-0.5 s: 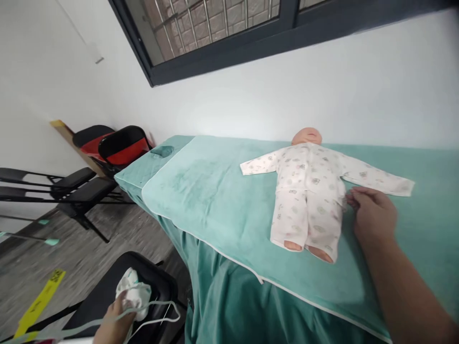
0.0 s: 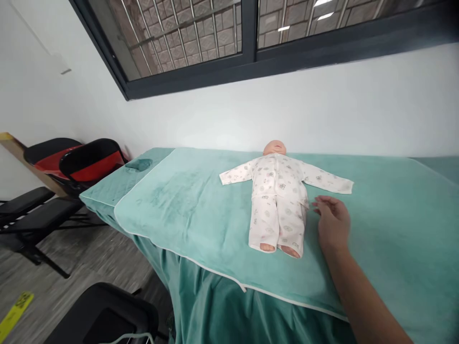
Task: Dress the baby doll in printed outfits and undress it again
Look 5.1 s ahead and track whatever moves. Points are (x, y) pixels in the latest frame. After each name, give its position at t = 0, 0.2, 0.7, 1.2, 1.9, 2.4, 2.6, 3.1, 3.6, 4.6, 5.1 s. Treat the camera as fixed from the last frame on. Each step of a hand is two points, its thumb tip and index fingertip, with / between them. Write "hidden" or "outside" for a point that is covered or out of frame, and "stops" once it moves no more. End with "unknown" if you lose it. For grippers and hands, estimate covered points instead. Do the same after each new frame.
teal-print white baby shirt: hidden hidden (234, 243) (249, 212) (278, 207) (295, 205) (295, 208) (288, 200) (274, 206) (412, 218) (381, 199)
teal-print white baby pants: hidden hidden (213, 201) (232, 227) (229, 230) (231, 229) (221, 225) (215, 210) (259, 213) (337, 203) hidden
right hand: (318, 205)/(320, 201) (301, 257)/(296, 245) (237, 231)/(249, 210) (268, 190)/(272, 177) (309, 183)/(309, 185) (339, 209)/(345, 201) (332, 233)/(351, 215) (300, 229)/(306, 205) (268, 218)/(279, 183) (341, 214)/(334, 193) unknown

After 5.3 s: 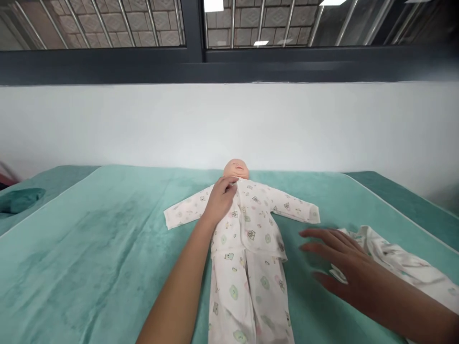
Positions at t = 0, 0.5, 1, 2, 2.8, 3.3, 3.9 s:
left hand: (236, 187)/(241, 182) (229, 187)/(237, 178) (231, 187)/(238, 179) (240, 202)/(244, 196) (250, 214)/(248, 209) (245, 210)/(249, 208) (244, 208)/(246, 208)
right hand: (317, 268)/(301, 251) (237, 183)/(241, 187) (241, 183)/(242, 187) (237, 211)/(254, 216) (251, 209)/(261, 218) (252, 210)/(254, 217) (251, 205)/(252, 210)

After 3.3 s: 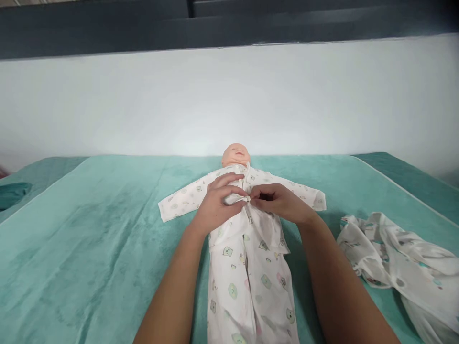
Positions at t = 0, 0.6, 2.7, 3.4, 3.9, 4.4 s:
pastel animal-print baby shirt: (247, 212) (246, 211) (279, 197) (285, 198) (285, 202) (198, 214)
left hand: (244, 202)/(248, 199) (243, 199)/(245, 199) (199, 194)/(205, 177) (206, 193)/(211, 194) (186, 190)/(187, 196) (192, 186)/(197, 185)

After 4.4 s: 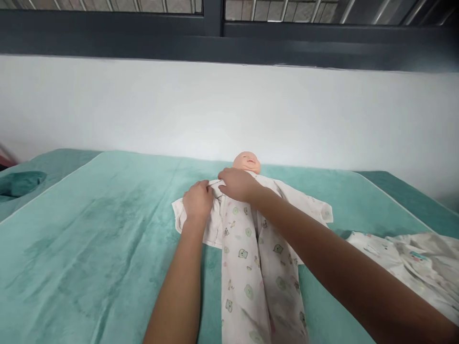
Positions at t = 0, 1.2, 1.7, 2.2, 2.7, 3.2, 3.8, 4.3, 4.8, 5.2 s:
baby doll: (251, 218) (258, 211) (260, 216) (256, 212) (259, 216) (256, 214) (243, 214) (247, 213) stops
pastel animal-print baby shirt: (212, 216) (216, 214) (217, 222) (212, 218) (292, 230) (293, 229) (286, 217) (306, 226) stops
pastel animal-print baby pants: (258, 266) (258, 266) (258, 266) (258, 266) (258, 266) (258, 266) (258, 266) (258, 266) (263, 275) (264, 282)
left hand: (208, 189)/(211, 187) (201, 184)/(203, 180) (210, 192)/(207, 172) (203, 196)/(203, 190) (278, 190)/(278, 186) (283, 195)/(281, 195) (264, 178)/(261, 177) (262, 182)/(258, 174) (243, 194)/(234, 196) (233, 206)/(229, 216)
right hand: (223, 186)/(222, 185) (220, 189)/(221, 183) (225, 185)/(226, 178) (276, 188)/(269, 181) (288, 188)/(285, 180) (292, 187)/(291, 174) (300, 187)/(302, 176) (279, 182)/(274, 174) (259, 196)/(261, 195) (275, 206)/(285, 221)

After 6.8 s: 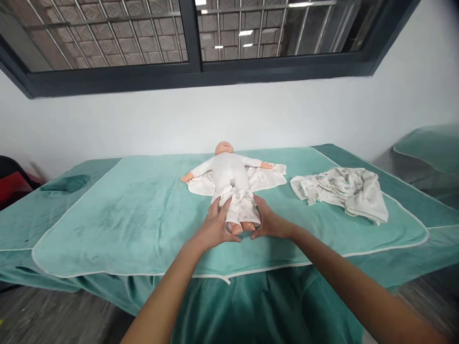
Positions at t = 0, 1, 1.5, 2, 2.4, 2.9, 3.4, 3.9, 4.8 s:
baby doll: (230, 175) (230, 175) (230, 175) (230, 175) (230, 175) (230, 175) (230, 175) (230, 175) (198, 173)
pastel animal-print baby pants: (239, 207) (248, 225) (243, 244) (253, 260) (245, 235) (239, 224) (218, 212) (209, 211) (207, 219)
left hand: (239, 246)/(229, 199) (237, 229)/(238, 214) (219, 264)/(242, 243) (226, 252)/(225, 239) (228, 206)/(220, 202) (217, 179)/(216, 179) (224, 212)/(220, 206) (216, 193)/(214, 182) unknown
right hand: (255, 240)/(253, 195) (259, 225)/(252, 222) (263, 231)/(254, 227) (286, 273)/(259, 245) (262, 193)/(267, 200) (252, 198)/(257, 197) (217, 173)/(212, 168) (211, 173)/(207, 168) (193, 147)/(195, 153)

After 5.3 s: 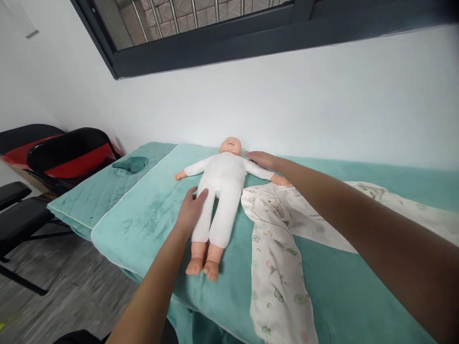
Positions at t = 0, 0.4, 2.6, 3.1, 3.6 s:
pastel animal-print baby shirt: (312, 218) (344, 219) hidden hidden hidden
teal-print white baby shirt: (402, 205) (402, 205) (402, 205) (402, 205) outside
left hand: (206, 190)/(201, 188) (258, 247)/(289, 230) unknown
right hand: (243, 154)/(245, 164) (311, 189)/(318, 193) (441, 334)/(410, 315) outside outside

